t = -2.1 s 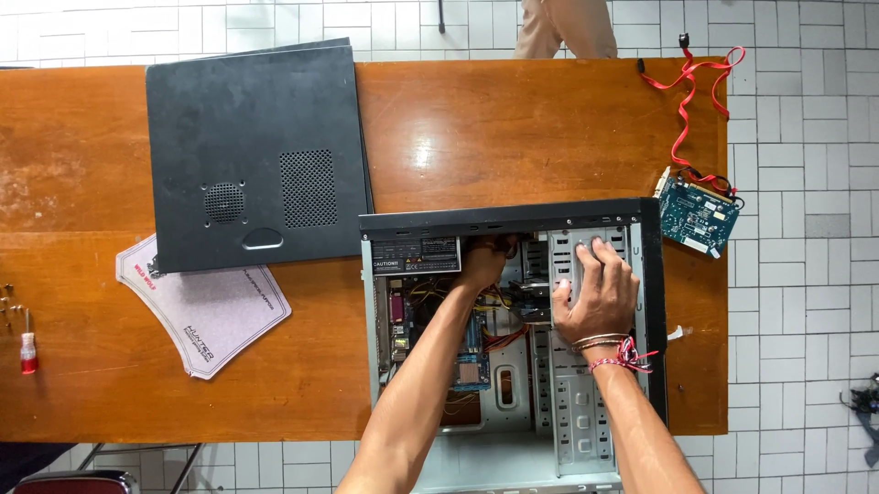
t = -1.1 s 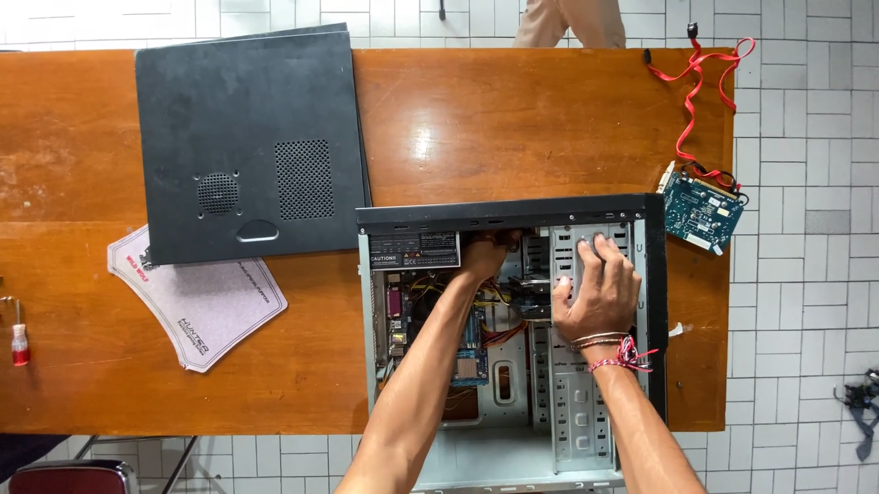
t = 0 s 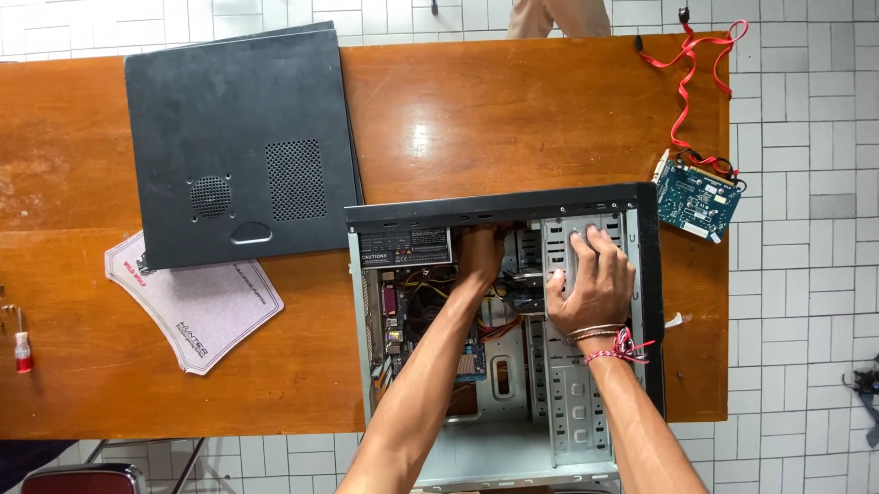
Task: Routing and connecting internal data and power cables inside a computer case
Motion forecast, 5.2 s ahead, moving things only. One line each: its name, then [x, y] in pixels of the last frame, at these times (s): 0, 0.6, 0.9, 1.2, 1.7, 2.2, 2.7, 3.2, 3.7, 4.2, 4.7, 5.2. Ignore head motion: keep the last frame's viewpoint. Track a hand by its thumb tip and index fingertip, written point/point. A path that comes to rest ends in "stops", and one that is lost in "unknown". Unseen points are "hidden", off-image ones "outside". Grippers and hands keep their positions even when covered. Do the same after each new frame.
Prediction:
left hand: [504, 232]/[513, 232] [504, 245]/[512, 247] [507, 249]/[506, 250] [510, 248]/[507, 247] [504, 240]/[501, 247] [506, 249]/[503, 253] [510, 248]/[505, 258] [512, 254]/[506, 264] [510, 252]/[507, 259] [497, 254]/[502, 255] [511, 241]/[513, 240] [446, 296]/[419, 270]

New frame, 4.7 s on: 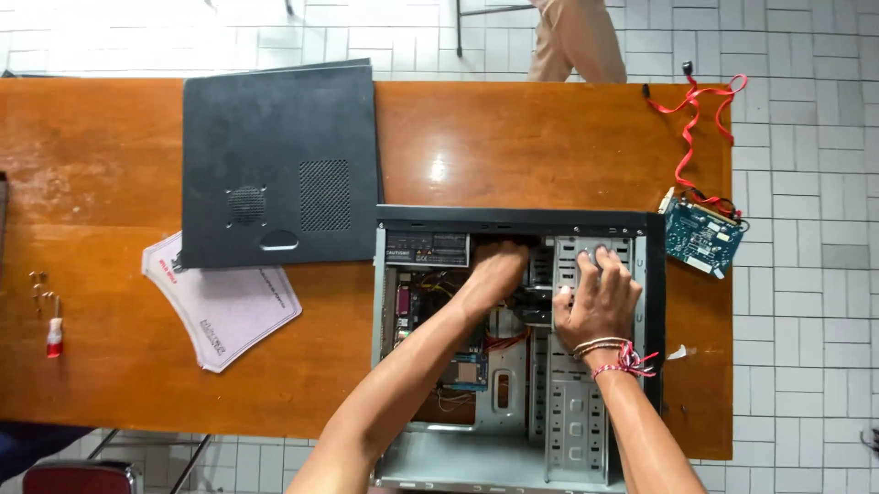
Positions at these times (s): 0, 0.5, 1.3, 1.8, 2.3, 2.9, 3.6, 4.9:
bundle of multicolored power supply wires: [511, 269] [495, 266] [506, 256] [499, 258] [500, 263] [498, 263] stops
left hand: [520, 263]/[522, 263] [455, 309]/[432, 284] [522, 281]/[527, 257] [512, 261]/[508, 264] [510, 264]/[503, 269] [505, 267]/[504, 266] [513, 252]/[513, 253] [398, 367]/[370, 330]
right hand: [566, 292]/[582, 256] [567, 290]/[583, 260] [565, 291]/[584, 260] [565, 290]/[583, 260] [564, 290]/[582, 258] [565, 293]/[584, 259] [565, 293]/[583, 260] [484, 283]/[479, 302]

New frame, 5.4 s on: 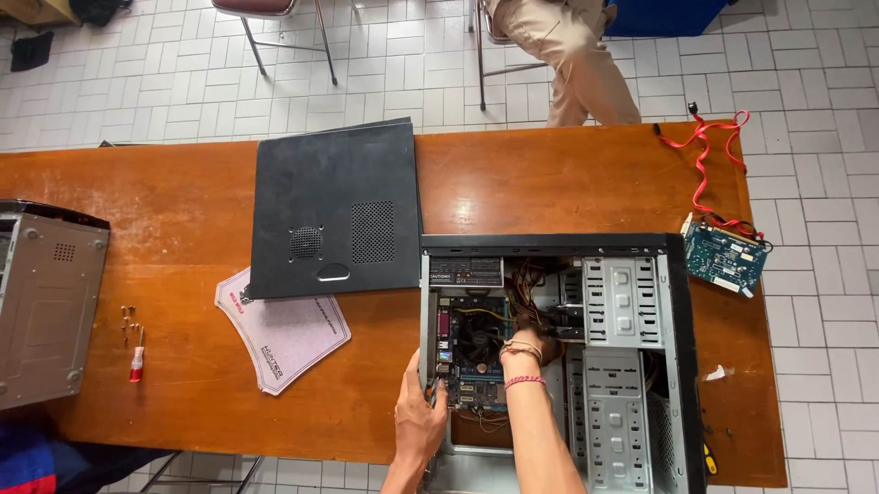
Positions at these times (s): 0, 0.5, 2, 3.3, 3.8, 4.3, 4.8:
right hand: [518, 319]/[528, 336] [506, 343]/[506, 353] [518, 307]/[525, 326] [508, 314]/[512, 313] [504, 355]/[513, 336] [525, 453]/[525, 443] [485, 449]/[493, 417]

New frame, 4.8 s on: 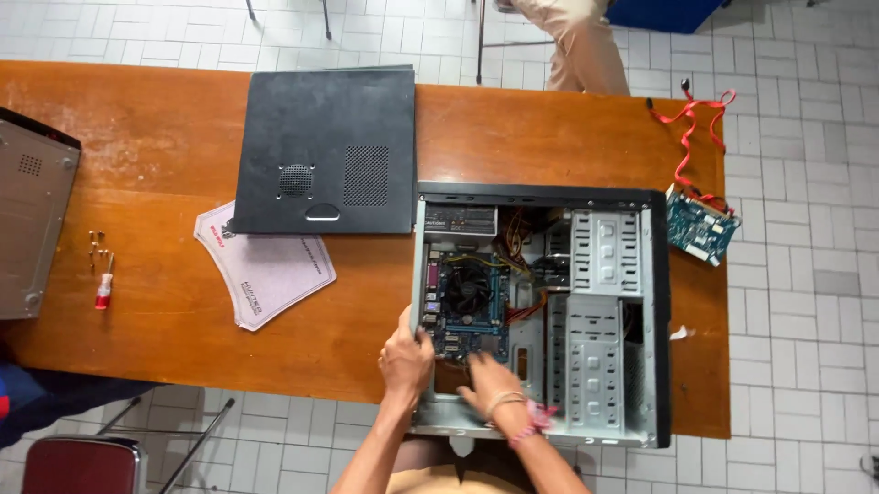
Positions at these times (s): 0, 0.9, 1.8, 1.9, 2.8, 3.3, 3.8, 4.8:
left hand: [420, 330]/[411, 303] [423, 328]/[415, 317] [424, 328]/[418, 318] [422, 326]/[416, 321] [422, 324]/[419, 318] [424, 322]/[414, 313] [425, 322]/[417, 317] [411, 332]/[402, 325]
right hand: [461, 390]/[471, 362] [481, 375]/[471, 359] [482, 378]/[479, 370] [525, 368]/[521, 359] [634, 342]/[673, 329] [676, 314]/[662, 325] [713, 219]/[705, 219] [709, 188]/[713, 186]

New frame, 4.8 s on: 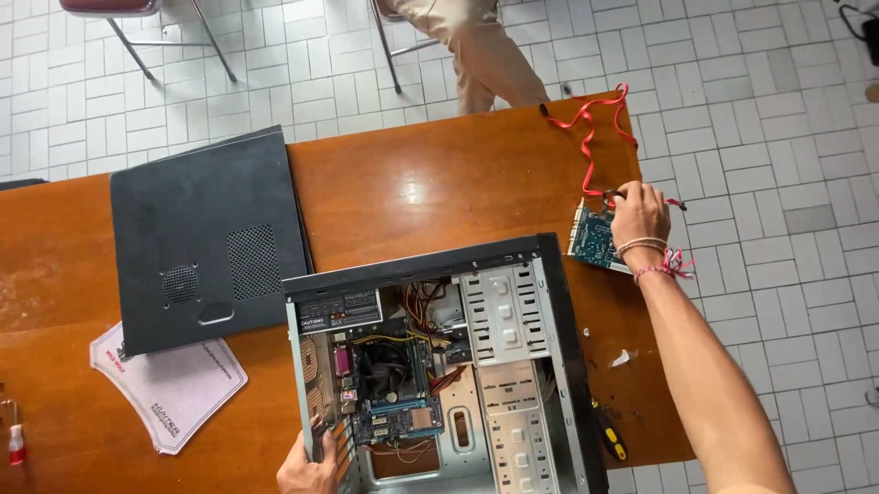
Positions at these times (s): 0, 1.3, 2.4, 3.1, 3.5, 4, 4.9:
black SATA data cable: [643, 200] outside outside outside outside outside [451, 388]
left hand: [328, 432]/[320, 424] outside outside outside outside outside [427, 356]/[428, 346]
right hand: [620, 198]/[623, 196] outside outside outside outside outside [515, 386]/[506, 388]

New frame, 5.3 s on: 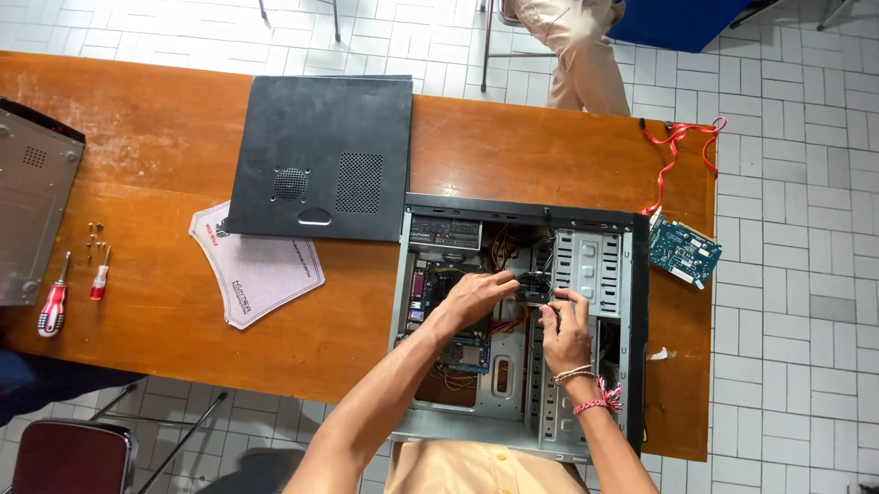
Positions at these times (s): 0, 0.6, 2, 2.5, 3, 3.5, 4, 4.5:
black SATA data cable: [541, 298] [539, 304] [517, 328] [482, 357] [478, 364] [475, 379] [472, 378] [462, 413]
left hand: [510, 290]/[512, 292] [518, 297]/[517, 291] [482, 297]/[482, 281] [472, 338]/[480, 336] [466, 336]/[461, 349] [482, 387]/[487, 385] [485, 382]/[470, 382] [463, 431]/[473, 429]
right hand: [548, 305]/[549, 310] [536, 312]/[541, 316] [521, 336]/[525, 333] [503, 380]/[476, 387] [484, 384]/[495, 384] [480, 407]/[480, 419] [474, 398]/[479, 394] [460, 443]/[464, 466]

